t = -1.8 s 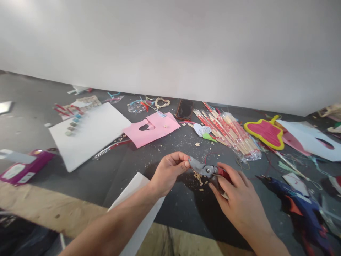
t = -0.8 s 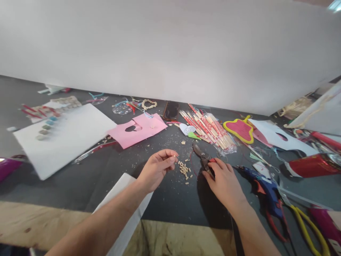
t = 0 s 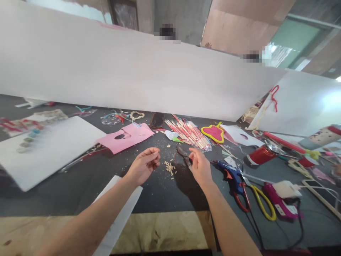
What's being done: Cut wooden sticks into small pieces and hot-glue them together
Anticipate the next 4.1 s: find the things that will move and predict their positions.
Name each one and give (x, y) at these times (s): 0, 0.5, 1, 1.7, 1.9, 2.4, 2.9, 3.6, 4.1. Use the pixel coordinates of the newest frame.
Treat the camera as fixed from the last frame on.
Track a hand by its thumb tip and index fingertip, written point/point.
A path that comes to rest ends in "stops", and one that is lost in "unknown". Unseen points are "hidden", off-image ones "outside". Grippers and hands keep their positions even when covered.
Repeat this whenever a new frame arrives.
scissors with red and yellow handles: (249, 192) (249, 192) (249, 192) (249, 192) (248, 192) (258, 191) (225, 181) (179, 166) (177, 170)
small wooden stick piece: (159, 152) (158, 153) (159, 147) (163, 155) (162, 156) (161, 156) (162, 155) (160, 156) (160, 159)
left hand: (159, 153)/(158, 152) (160, 154)/(159, 152) (160, 151)/(160, 150) (162, 156)/(162, 155) (161, 156)/(162, 155) (161, 156)/(162, 155) (162, 154)/(163, 154) (162, 155)/(161, 155) (163, 159)/(161, 151)

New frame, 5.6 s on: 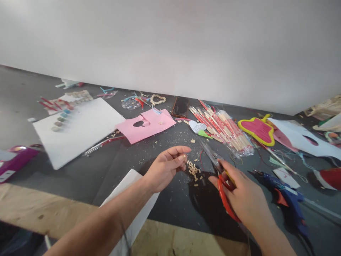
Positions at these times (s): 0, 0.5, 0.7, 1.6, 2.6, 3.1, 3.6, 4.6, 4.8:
scissors with red and yellow handles: (221, 173) (224, 180) (227, 177) (207, 181) (223, 165) (224, 168) (224, 168) (229, 171) (229, 171)
small wooden stick piece: (185, 156) (187, 159) (188, 160) (186, 163) (186, 156) (187, 159) (192, 165) (202, 178) (201, 179)
left hand: (188, 157)/(189, 152) (189, 158)/(187, 157) (188, 158)/(187, 159) (189, 161)/(186, 160) (188, 156)/(189, 156) (190, 159)/(191, 158) (195, 165)/(194, 163) (204, 181)/(203, 176) (204, 182)/(203, 177)
right hand: (213, 178)/(217, 161) (224, 184)/(225, 175) (228, 182)/(230, 175) (196, 192)/(205, 164) (221, 172)/(225, 156) (225, 173)/(226, 160) (221, 174)/(218, 167) (205, 178)/(203, 186) (204, 178)/(202, 187)

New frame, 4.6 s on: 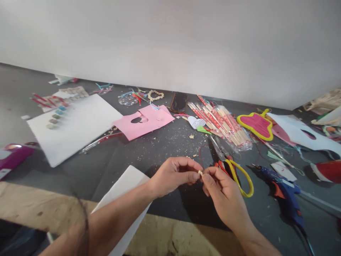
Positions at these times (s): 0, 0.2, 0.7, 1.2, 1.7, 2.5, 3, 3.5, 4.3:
small wooden stick piece: (200, 173) (200, 173) (200, 175) (200, 175) (200, 175) (200, 174) (185, 149) (186, 152) (183, 152)
left hand: (202, 176)/(202, 171) (202, 177)/(201, 172) (204, 178)/(203, 174) (202, 177)/(205, 175) (203, 177)/(205, 174) (202, 175)/(199, 173) (185, 151)/(185, 149) (187, 154)/(189, 150) (184, 152)/(184, 150)
right hand: (203, 172)/(202, 181) (202, 173)/(201, 181) (201, 173)/(199, 182) (202, 174)/(199, 183) (202, 174)/(198, 183) (204, 178)/(202, 182) (220, 166)/(219, 160) (223, 170)/(227, 159) unknown

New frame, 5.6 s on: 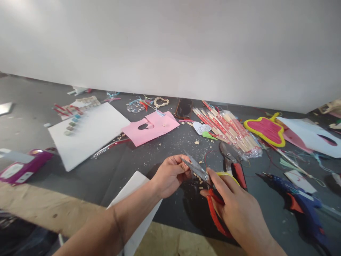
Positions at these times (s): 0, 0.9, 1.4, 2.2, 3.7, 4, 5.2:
scissors with red and yellow handles: (211, 185) (226, 177) (229, 179) (212, 185) (235, 180) (228, 190) (219, 193)
small wooden stick piece: (189, 166) (190, 155) (188, 157) (189, 166) (193, 171) hidden hidden
left hand: (193, 162)/(189, 166) (189, 157)/(190, 154) (190, 157)/(188, 160) (195, 163)/(192, 166) (189, 171)/(196, 171) (192, 165)/(193, 160) (177, 132)/(174, 131)
right hand: (207, 188)/(206, 169) (218, 179)/(222, 162) (216, 185)/(223, 164) (203, 196)/(208, 170) (221, 178)/(224, 162) (213, 185)/(215, 166) (206, 193)/(207, 172)

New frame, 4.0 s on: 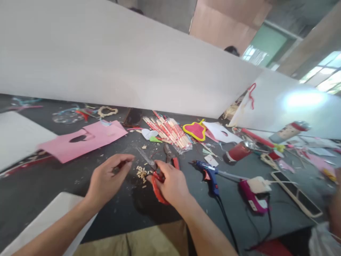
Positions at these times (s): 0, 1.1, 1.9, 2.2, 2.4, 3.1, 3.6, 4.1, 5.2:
scissors with red and yellow handles: (157, 174) (151, 179) (149, 179) (149, 181) (149, 180) (164, 163) (184, 171) (179, 165) (172, 165)
left hand: (132, 164)/(134, 159) (111, 134)/(105, 134) (112, 147)/(114, 142) unknown
right hand: (151, 176)/(155, 160) (145, 185)/(149, 168) (144, 187)/(148, 170) (144, 189)/(148, 171) (144, 189)/(147, 171) (168, 173)/(168, 154) (188, 175)/(188, 164) (182, 168)/(184, 159) (143, 176)/(141, 175)

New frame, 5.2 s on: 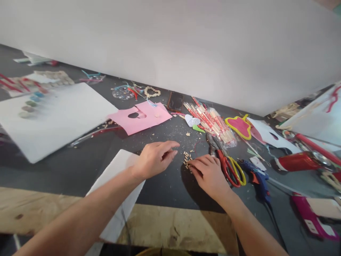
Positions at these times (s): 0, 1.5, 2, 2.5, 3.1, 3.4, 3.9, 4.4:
scissors with red and yellow handles: (227, 162) (227, 162) (228, 161) (233, 163) (199, 168) (198, 170) (197, 172) (201, 168)
small wooden stick piece: (189, 164) (186, 169) (182, 158) (181, 155) (178, 149) (177, 150) (177, 153) (180, 150)
left hand: (174, 151)/(178, 146) (187, 171)/(185, 173) (184, 159)/(180, 160) (183, 153)/(180, 159) (181, 148)/(177, 152) (183, 148)/(177, 152) (182, 151)/(178, 155) (182, 149)/(178, 152)
right hand: (193, 165)/(189, 163) (190, 172)/(186, 170) (232, 161)/(231, 151) (233, 164)/(235, 156) (190, 184)/(196, 157) (192, 185)/(195, 161) (196, 177)/(194, 161) (200, 172)/(198, 158)

